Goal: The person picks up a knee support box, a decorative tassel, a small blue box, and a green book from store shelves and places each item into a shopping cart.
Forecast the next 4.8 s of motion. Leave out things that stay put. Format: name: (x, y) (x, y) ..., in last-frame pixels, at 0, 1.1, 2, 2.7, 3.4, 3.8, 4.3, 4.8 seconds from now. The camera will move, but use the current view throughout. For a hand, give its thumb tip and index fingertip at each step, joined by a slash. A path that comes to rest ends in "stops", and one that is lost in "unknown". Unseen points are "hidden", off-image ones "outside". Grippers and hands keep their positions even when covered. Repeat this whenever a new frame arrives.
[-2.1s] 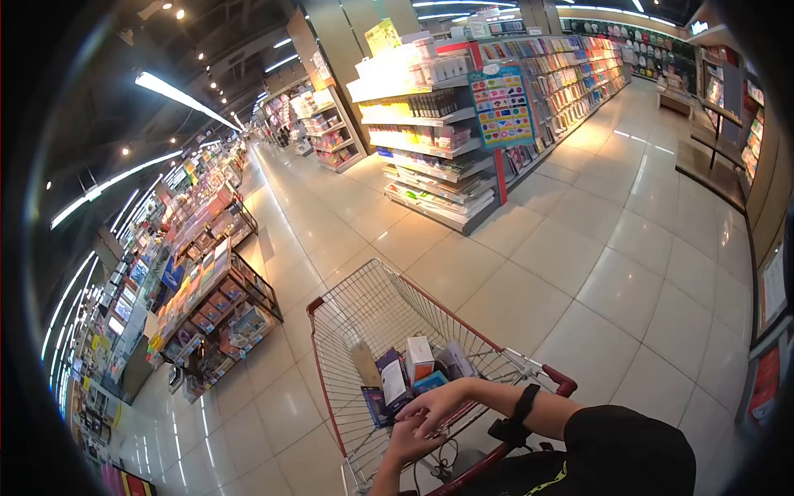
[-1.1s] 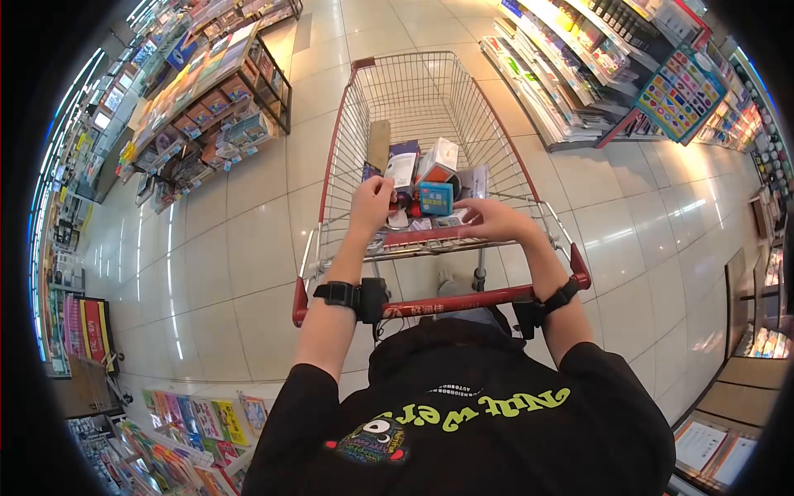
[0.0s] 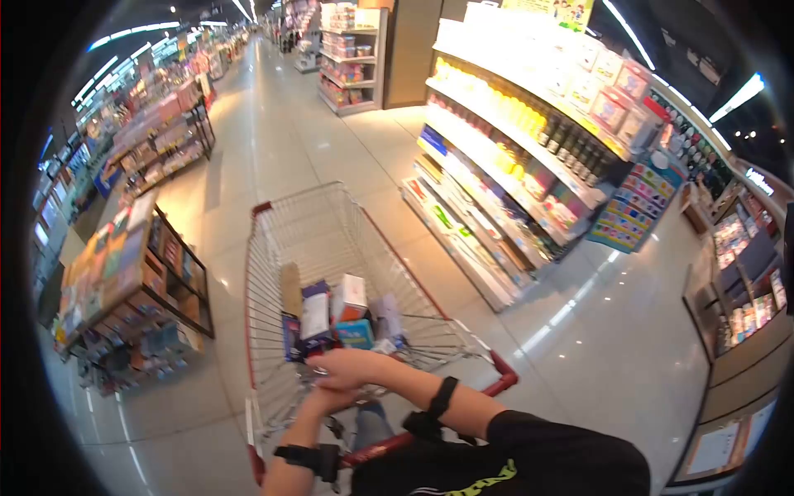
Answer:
red-trimmed shopping cart with boxed goods: (341, 310) (303, 163) (306, 111) (305, 93) (306, 83) stops
left hand: (358, 386)/(360, 373) (311, 205)/(315, 208) (298, 129)/(297, 132) (298, 104)/(297, 109) (297, 94)/(297, 99) (297, 91)/(297, 96) (293, 87)/(293, 91) (290, 86)/(290, 91)
right hand: (322, 383)/(315, 364) (297, 188)/(295, 187) (299, 122)/(298, 122) (295, 106)/(296, 104) (296, 91)/(296, 90) (295, 90)/(295, 90) (291, 87)/(292, 86) (288, 85)/(289, 84)

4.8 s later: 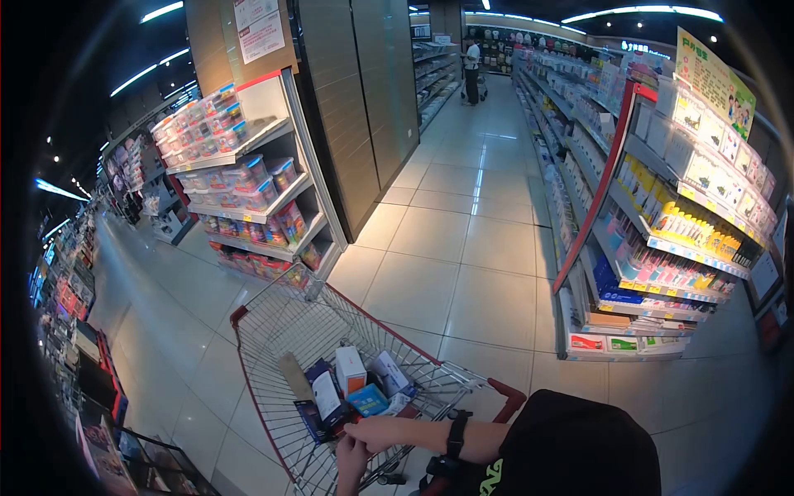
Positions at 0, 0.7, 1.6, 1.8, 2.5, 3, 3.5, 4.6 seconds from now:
red-trimmed shopping cart with boxed goods: (345, 378) (334, 375) (340, 374) (343, 371) (347, 379) (351, 401) (357, 429) (372, 428)
left hand: (360, 432)/(364, 436) (346, 426)/(351, 430) (340, 425)/(345, 429) (339, 427)/(344, 429) (357, 430)/(363, 439) (365, 452)/(368, 466) (360, 487)/(359, 488) (384, 490)/(382, 485)
right hand: (370, 446)/(353, 432) (354, 435)/(346, 429) (354, 439)/(351, 431) (353, 436)/(346, 427) (368, 444)/(364, 435) (375, 472)/(369, 461) (351, 477)/(343, 479) (372, 495)/(373, 489)

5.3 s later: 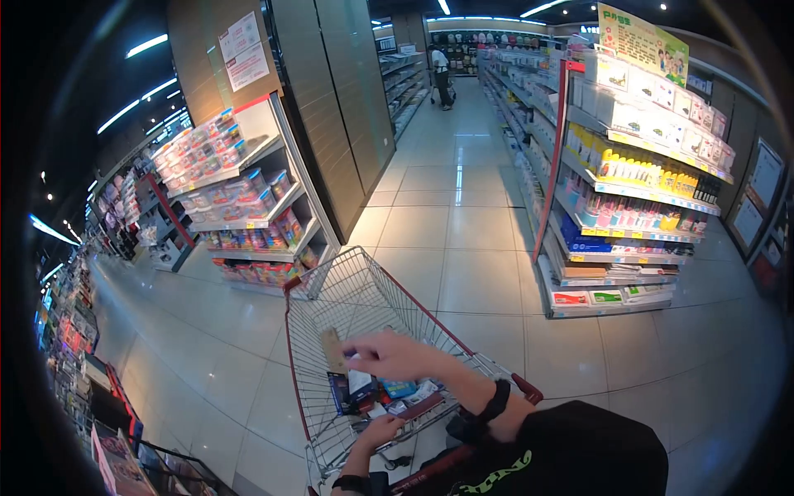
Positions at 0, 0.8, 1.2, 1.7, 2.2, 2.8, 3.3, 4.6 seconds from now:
red-trimmed shopping cart with boxed goods: (378, 362) (374, 361) (382, 360) (387, 356) (396, 350) (402, 329) (409, 322) (403, 328)
left hand: (403, 422)/(400, 425) (411, 414)/(406, 417) (415, 415)/(410, 416) (418, 415)/(414, 415) (422, 414)/(419, 411) (432, 390)/(429, 391) (436, 386)/(431, 387) (419, 397)/(424, 402)
right hand: (357, 366)/(346, 353) (396, 424)/(346, 397) (405, 405)/(402, 403) (409, 412)/(409, 411) (418, 408)/(418, 404) (422, 379)/(424, 375) (428, 381)/(428, 380) (409, 390)/(417, 395)

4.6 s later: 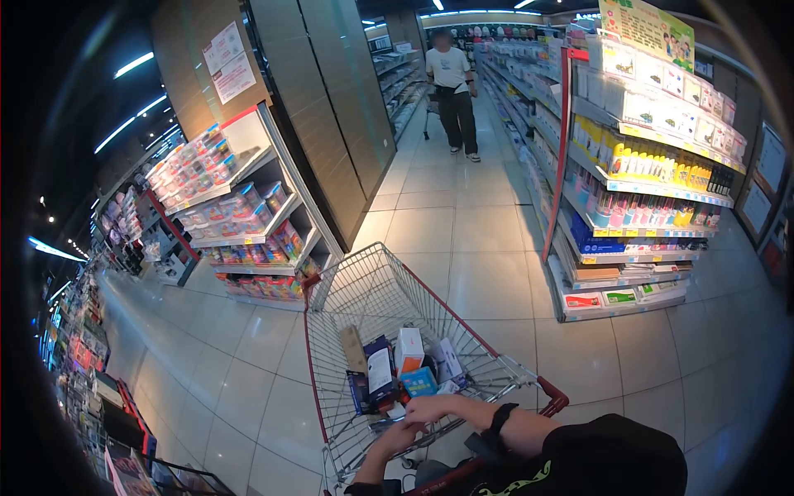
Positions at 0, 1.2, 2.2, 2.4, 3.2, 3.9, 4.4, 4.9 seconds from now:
red-trimmed shopping cart with boxed goods: (399, 355) (410, 377) (423, 372) (429, 374) (462, 382) (449, 446) (468, 449) (468, 449)
left hand: (418, 426)/(424, 429) (408, 449)/(408, 453) (412, 462)/(412, 459) (414, 465)/(412, 463) (418, 478)/(418, 475) (278, 470)/(284, 448) (273, 444)/(288, 436) (109, 299)/(113, 295)
right hand: (406, 422)/(416, 425) (395, 440)/(406, 449) (397, 449)/(405, 455) (404, 451)/(409, 458) (408, 464)/(415, 467) (341, 490)/(355, 494) (233, 458)/(242, 464) (128, 342)/(116, 321)

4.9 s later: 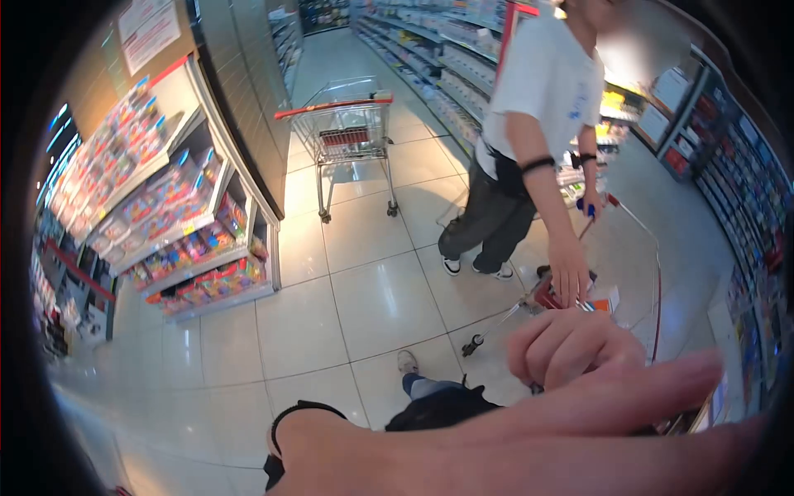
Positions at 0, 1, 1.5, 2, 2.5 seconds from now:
red-handled shopping cart with wrapped green book: (347, 130) (344, 124) (355, 137) (364, 136) (362, 127)
left hand: outside/(493, 405) (361, 114)/(365, 103) (351, 128)/(351, 132) (384, 110)/(385, 111) (382, 103)/(385, 103)
right hand: (569, 419)/(575, 421) (371, 103)/(373, 105) (383, 114)/(388, 118) (403, 95)/(405, 100) (362, 83)/(361, 88)

